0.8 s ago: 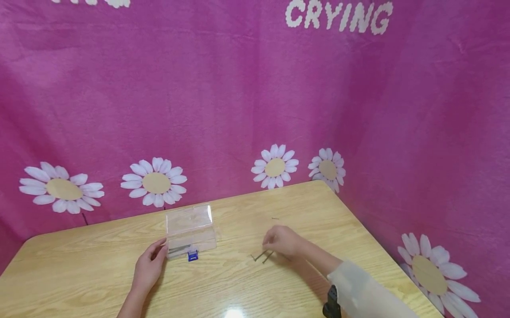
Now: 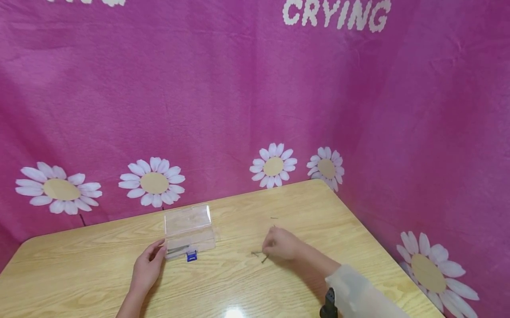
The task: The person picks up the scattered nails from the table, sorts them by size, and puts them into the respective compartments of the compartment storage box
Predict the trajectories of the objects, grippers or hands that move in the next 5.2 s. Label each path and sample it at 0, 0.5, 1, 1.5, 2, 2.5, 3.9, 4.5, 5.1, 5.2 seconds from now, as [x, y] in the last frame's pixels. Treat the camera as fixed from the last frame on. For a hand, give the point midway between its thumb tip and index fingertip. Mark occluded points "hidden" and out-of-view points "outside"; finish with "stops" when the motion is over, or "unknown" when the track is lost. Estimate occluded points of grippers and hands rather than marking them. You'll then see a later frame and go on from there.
long metal nail: [258, 253] [259, 237] [248, 237] [233, 236] [215, 236] [200, 234] [176, 246] [174, 248] stops
right hand: [266, 247] [268, 233] [257, 233] [243, 232] [227, 232] [213, 230] [190, 241] [187, 243] stops

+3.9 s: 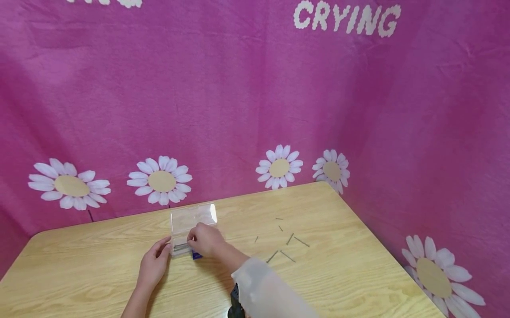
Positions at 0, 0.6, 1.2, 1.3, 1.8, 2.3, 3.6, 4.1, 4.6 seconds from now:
right hand: [196, 239] [193, 241] [190, 242] [190, 242] [194, 239] [204, 239] [261, 244] [284, 250] [289, 252]

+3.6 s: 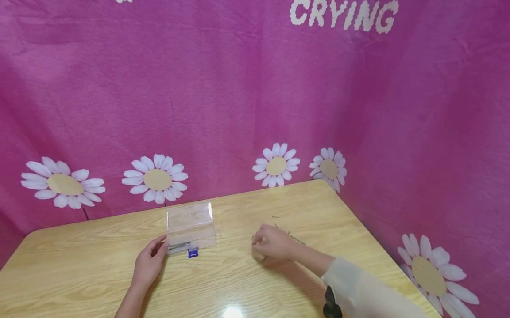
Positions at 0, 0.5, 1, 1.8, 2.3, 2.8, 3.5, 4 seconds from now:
long metal nail: hidden hidden [280, 252] [283, 254] [271, 246] [258, 245] [249, 241] [244, 238]
right hand: [257, 243] [280, 249] [285, 251] [288, 249] [278, 243] [265, 241] [257, 237] [251, 234]

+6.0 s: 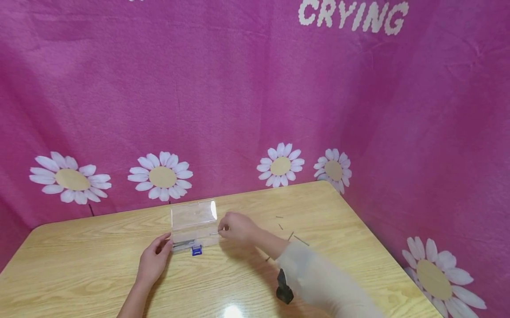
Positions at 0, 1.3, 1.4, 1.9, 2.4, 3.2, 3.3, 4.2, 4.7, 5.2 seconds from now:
long metal nail: [215, 233] [203, 237] stops
long metal nail: [268, 259] [268, 259] [268, 259] [268, 259] [268, 259] [268, 259] [268, 259] [271, 255] [269, 256] [265, 248]
right hand: [224, 229] [214, 233] [214, 233] [214, 230] [228, 231] [251, 235] [253, 236] [275, 249] [275, 250] [272, 245]

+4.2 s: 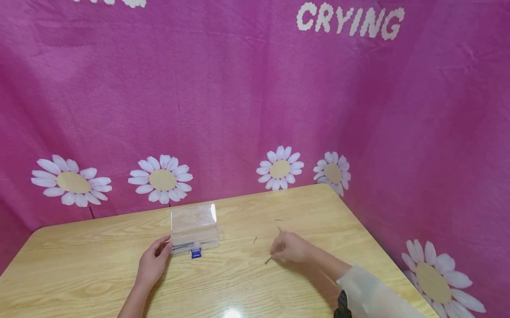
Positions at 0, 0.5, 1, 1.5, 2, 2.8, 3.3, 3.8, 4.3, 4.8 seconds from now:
long metal nail: [270, 258] [268, 258] [265, 250] [256, 248] [248, 244] [231, 238] [225, 236] [217, 237] [210, 237] [205, 239]
right hand: [274, 251] [275, 253] [271, 247] [264, 243] [256, 240] [241, 233] [235, 233] [227, 233] [219, 233] [214, 234]

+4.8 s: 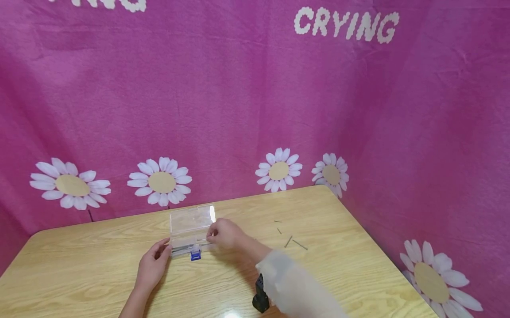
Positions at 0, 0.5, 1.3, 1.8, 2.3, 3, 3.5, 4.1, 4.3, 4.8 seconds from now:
long metal nail: [300, 245] [300, 245] [300, 245] [300, 245] hidden hidden [298, 243] [299, 245] [299, 245] [288, 237]
right hand: [214, 236] [213, 237] [214, 234] [228, 232] [249, 232] [282, 240] [304, 242] [307, 243] [307, 243] [296, 236]

